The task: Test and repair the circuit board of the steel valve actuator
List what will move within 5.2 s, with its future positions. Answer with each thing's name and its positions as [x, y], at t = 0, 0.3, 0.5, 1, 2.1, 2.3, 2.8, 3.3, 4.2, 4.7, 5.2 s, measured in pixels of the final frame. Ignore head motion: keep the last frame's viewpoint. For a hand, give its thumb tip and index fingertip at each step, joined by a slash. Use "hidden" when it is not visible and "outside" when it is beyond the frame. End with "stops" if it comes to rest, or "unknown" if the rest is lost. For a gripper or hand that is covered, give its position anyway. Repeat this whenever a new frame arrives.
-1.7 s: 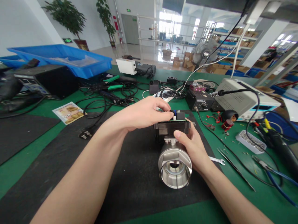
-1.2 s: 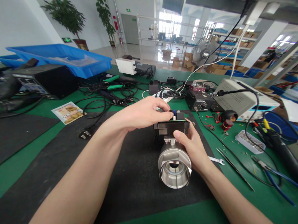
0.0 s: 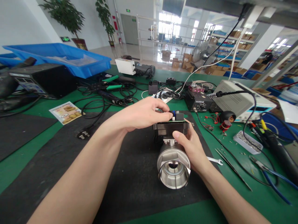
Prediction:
steel valve actuator with green circuit board: [173, 150] [173, 150] [173, 150] [173, 150] [180, 140] [182, 141] [180, 146] [186, 153] [191, 143] [156, 129] [157, 132]
left hand: [172, 117]/[169, 121] [172, 117]/[169, 121] [172, 117]/[169, 121] [172, 117]/[170, 122] [175, 133]/[176, 114] [178, 134]/[178, 115] [178, 135]/[176, 114] [166, 156]/[180, 115] [200, 171]/[183, 121] [169, 143]/[143, 114] [171, 155]/[146, 118]
right hand: [173, 131]/[177, 119] [173, 131]/[177, 119] [173, 131]/[177, 118] [173, 131]/[177, 119] [184, 122]/[180, 120] [186, 123]/[180, 120] [182, 129]/[183, 117] [201, 153]/[182, 122] [197, 130]/[188, 126] [202, 116]/[196, 115] [184, 102]/[183, 101]

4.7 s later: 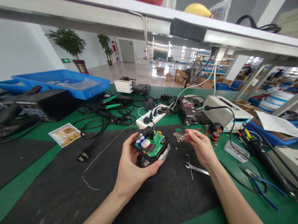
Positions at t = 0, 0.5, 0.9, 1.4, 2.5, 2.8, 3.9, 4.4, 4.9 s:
thin metal hex key: [190, 167] [190, 167] [190, 167] [190, 167] [190, 167] [190, 167] [192, 171] [195, 153] [184, 161]
left hand: [163, 160]/[140, 135] [166, 171]/[143, 138] [159, 165]/[138, 138] [160, 165]/[137, 139] [162, 168]/[138, 138] [160, 168]/[139, 138] [164, 167]/[143, 139] [164, 170]/[144, 139] [165, 171]/[143, 139]
right hand: [190, 132]/[186, 130] [175, 119]/[175, 118] [163, 110]/[164, 108] [164, 113]/[164, 110] [163, 113]/[163, 110] [165, 112]/[165, 104] [189, 159]/[189, 160] [197, 145]/[198, 140] [201, 163]/[204, 157]

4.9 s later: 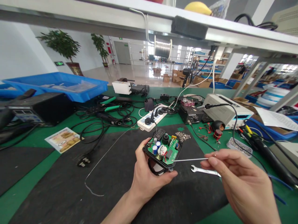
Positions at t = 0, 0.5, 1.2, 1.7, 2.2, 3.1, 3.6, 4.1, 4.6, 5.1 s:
thin metal hex key: [192, 160] [188, 154] [183, 155] [181, 157] [178, 159] [183, 159] [180, 156] [180, 156] [179, 157] [183, 160]
right hand: [211, 161]/[213, 155] [205, 159]/[207, 156] [197, 165]/[202, 165] [194, 168]/[199, 168] [189, 171]/[190, 173] [198, 171]/[198, 176] [193, 169]/[194, 172] [193, 169]/[193, 171] [191, 169]/[192, 172] [191, 161]/[193, 179]

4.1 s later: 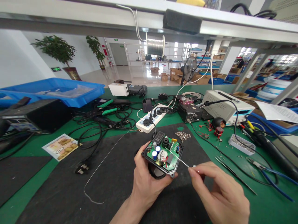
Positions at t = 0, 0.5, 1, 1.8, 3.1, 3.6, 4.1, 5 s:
thin metal hex key: [179, 159] [178, 160] [182, 163] [180, 164] [183, 168] stops
right hand: [194, 172]/[194, 175] [192, 173]/[192, 177] [191, 165]/[194, 183] [193, 177]/[187, 172] [189, 188]/[185, 176] [194, 183]/[187, 176] [193, 171]/[191, 171] [193, 182]/[189, 175]

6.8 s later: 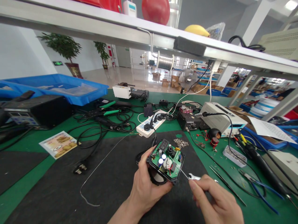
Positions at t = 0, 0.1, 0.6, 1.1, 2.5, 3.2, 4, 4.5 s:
steel valve actuator with green circuit board: [165, 163] [165, 163] [158, 159] [154, 157] hidden [156, 162] [157, 178] [164, 197]
thin metal hex key: [182, 171] [182, 171] [181, 171] [178, 186] hidden hidden [189, 186] [189, 186]
left hand: [167, 177]/[151, 149] [167, 177]/[151, 149] [164, 172]/[146, 149] [161, 169]/[143, 148] unknown
right hand: [192, 185]/[193, 193] [192, 184]/[193, 195] [200, 188]/[198, 194] [197, 189]/[195, 181] [167, 120]/[165, 115] [159, 183]/[169, 149] [168, 203]/[174, 172] unknown

